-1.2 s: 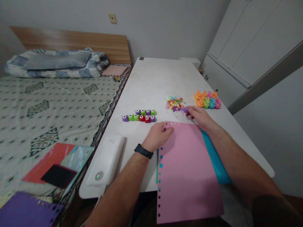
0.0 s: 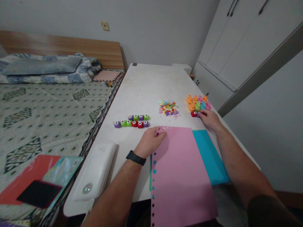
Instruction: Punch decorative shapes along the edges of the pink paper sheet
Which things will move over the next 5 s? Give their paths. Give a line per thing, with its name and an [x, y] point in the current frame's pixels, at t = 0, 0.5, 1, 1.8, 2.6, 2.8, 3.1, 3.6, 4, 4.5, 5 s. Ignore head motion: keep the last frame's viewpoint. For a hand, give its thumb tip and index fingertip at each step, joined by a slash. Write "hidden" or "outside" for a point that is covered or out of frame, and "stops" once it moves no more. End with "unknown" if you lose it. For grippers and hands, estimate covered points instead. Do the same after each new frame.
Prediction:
purple craft punch: [131, 118] [131, 118] [131, 118] [130, 118] [165, 115] [173, 120] [175, 123] [175, 127] stops
right hand: [199, 113]/[198, 112] [198, 114]/[199, 111] [187, 107]/[188, 102] [129, 119]/[130, 117] [166, 114]/[167, 112] [175, 121]/[173, 115] [177, 126]/[174, 119] [177, 130]/[172, 123] [177, 133]/[171, 126] [176, 133]/[171, 127] [176, 134]/[172, 129]

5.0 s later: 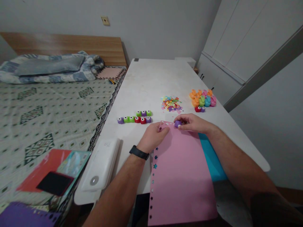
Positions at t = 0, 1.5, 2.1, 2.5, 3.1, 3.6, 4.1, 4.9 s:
left hand: [169, 128]/[167, 133] [169, 128]/[167, 133] [169, 128]/[167, 133] [169, 129]/[166, 134] [169, 129]/[167, 133] [170, 129]/[169, 132] [176, 128]/[175, 126] [178, 130]/[179, 128]

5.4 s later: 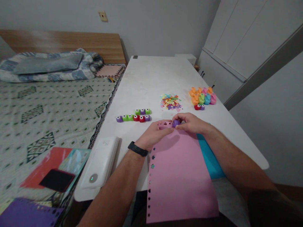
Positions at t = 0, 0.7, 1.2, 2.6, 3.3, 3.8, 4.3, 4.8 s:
purple craft punch: [176, 124] [176, 124] [176, 122] [177, 116] [179, 112] stops
left hand: [176, 130]/[177, 123] [176, 128]/[175, 123] [176, 127]/[175, 122] [169, 125]/[170, 122] [169, 127]/[173, 124] [170, 129]/[174, 126] [170, 129]/[174, 127] [169, 127]/[172, 124]
right hand: [176, 128]/[173, 124] [176, 128]/[173, 124] [176, 128]/[174, 123] [176, 120]/[174, 116] [179, 112]/[177, 112] stops

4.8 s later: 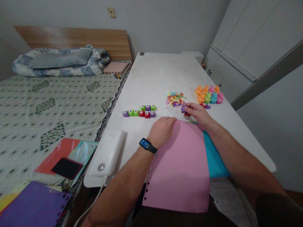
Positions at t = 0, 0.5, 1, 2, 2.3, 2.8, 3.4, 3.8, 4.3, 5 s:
purple craft punch: [184, 109] [197, 98] [208, 99] [195, 105] [199, 101] [219, 98] [215, 105] stops
left hand: [174, 123]/[177, 121] [170, 120]/[173, 119] stops
right hand: [184, 108]/[183, 108] [197, 97]/[195, 96] [207, 97]/[205, 100] [196, 102]/[193, 105] [202, 99]/[197, 101] [218, 95]/[219, 97] [218, 102]/[215, 102] [216, 103]/[214, 102] [214, 104]/[212, 102] [213, 107]/[215, 101]

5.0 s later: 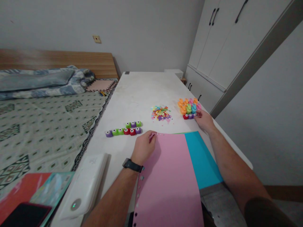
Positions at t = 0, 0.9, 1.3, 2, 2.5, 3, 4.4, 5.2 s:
green craft punch: [139, 124] [139, 124] [139, 124] [139, 124] [139, 124] [139, 124] [141, 124] [152, 118]
right hand: [195, 117]/[195, 112] [192, 118]/[194, 112] [194, 118]/[196, 111] [194, 116]/[198, 109] [194, 115]/[198, 108] [194, 115]/[199, 107] [139, 124]/[139, 120] [153, 120]/[155, 117]

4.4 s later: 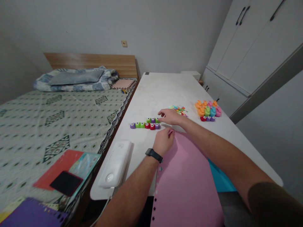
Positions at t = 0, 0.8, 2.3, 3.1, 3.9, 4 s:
green craft punch: [160, 120] [172, 115] [186, 127] [186, 129] stops
right hand: [159, 120]/[158, 116] [173, 117]/[174, 115] [187, 131]/[183, 125] [188, 133]/[183, 126] stops

